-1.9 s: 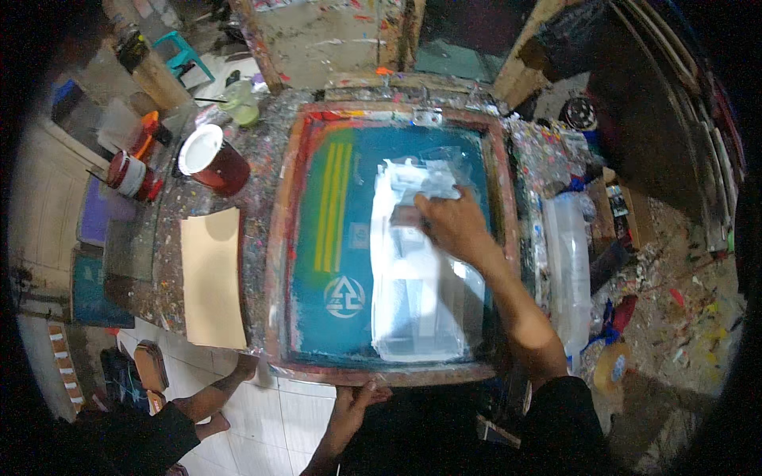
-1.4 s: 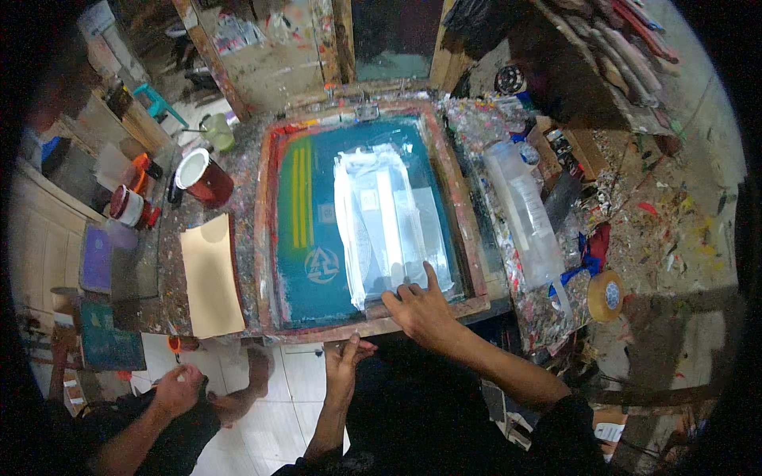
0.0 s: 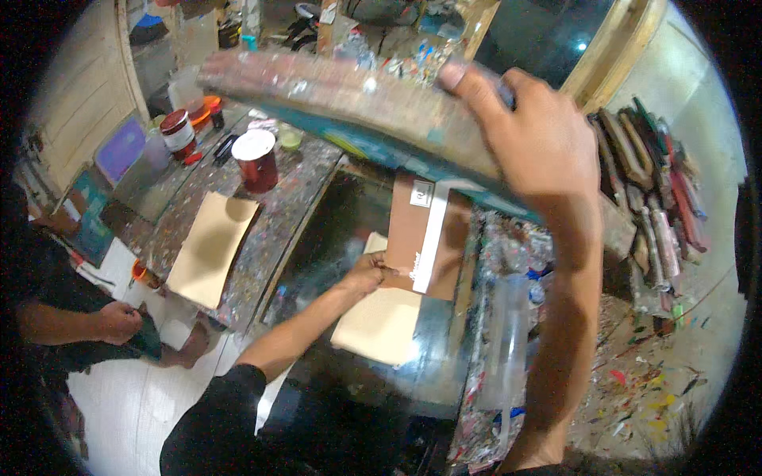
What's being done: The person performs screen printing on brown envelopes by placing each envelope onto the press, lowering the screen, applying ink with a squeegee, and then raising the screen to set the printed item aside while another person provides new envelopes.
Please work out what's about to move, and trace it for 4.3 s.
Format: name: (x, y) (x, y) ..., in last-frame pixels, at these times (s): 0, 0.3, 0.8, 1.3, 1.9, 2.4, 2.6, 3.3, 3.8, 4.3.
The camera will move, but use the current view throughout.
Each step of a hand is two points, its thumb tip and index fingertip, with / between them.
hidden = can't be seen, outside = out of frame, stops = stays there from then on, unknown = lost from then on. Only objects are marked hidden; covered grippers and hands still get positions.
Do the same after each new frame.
wooden screen printing frame with teal mesh: (399, 149) (412, 131) (424, 136) (435, 142) (392, 212) (365, 276) (363, 276) (367, 277) (365, 283) (371, 276)
small squeegee: (482, 81) hidden hidden hidden (439, 177) (350, 336) (391, 240) (361, 339) (381, 282) (357, 362)
dark brown envelope: (426, 238) (341, 262) (218, 224) (218, 224) hidden hidden hidden hidden hidden hidden
left hand: (390, 276)/(402, 263) (299, 248)/(303, 244) (312, 310)/(322, 277) (356, 357)/(368, 325) (351, 351)/(332, 289) (308, 373)/(305, 369) (306, 376)/(298, 366) (307, 380)/(305, 376) (301, 384)/(300, 376) (302, 373)/(296, 363)
right hand: (459, 80)/(508, 118) (484, 45)/(501, 58) unknown

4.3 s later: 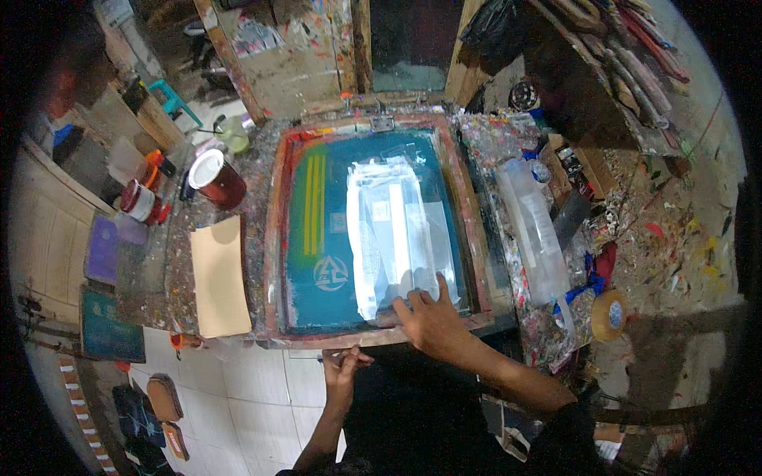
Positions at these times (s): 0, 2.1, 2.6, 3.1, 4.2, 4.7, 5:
small squeegee: (396, 315) hidden hidden hidden (383, 301) (369, 173) (381, 240)
light tan envelope: hidden (405, 238) (388, 245) (390, 247) hidden hidden hidden
left hand: (354, 351)/(345, 344) (154, 323)/(150, 320) (394, 308)/(391, 274) (393, 311)/(395, 279) (354, 340)/(346, 329) (361, 353)/(363, 352) (363, 361)/(365, 357)

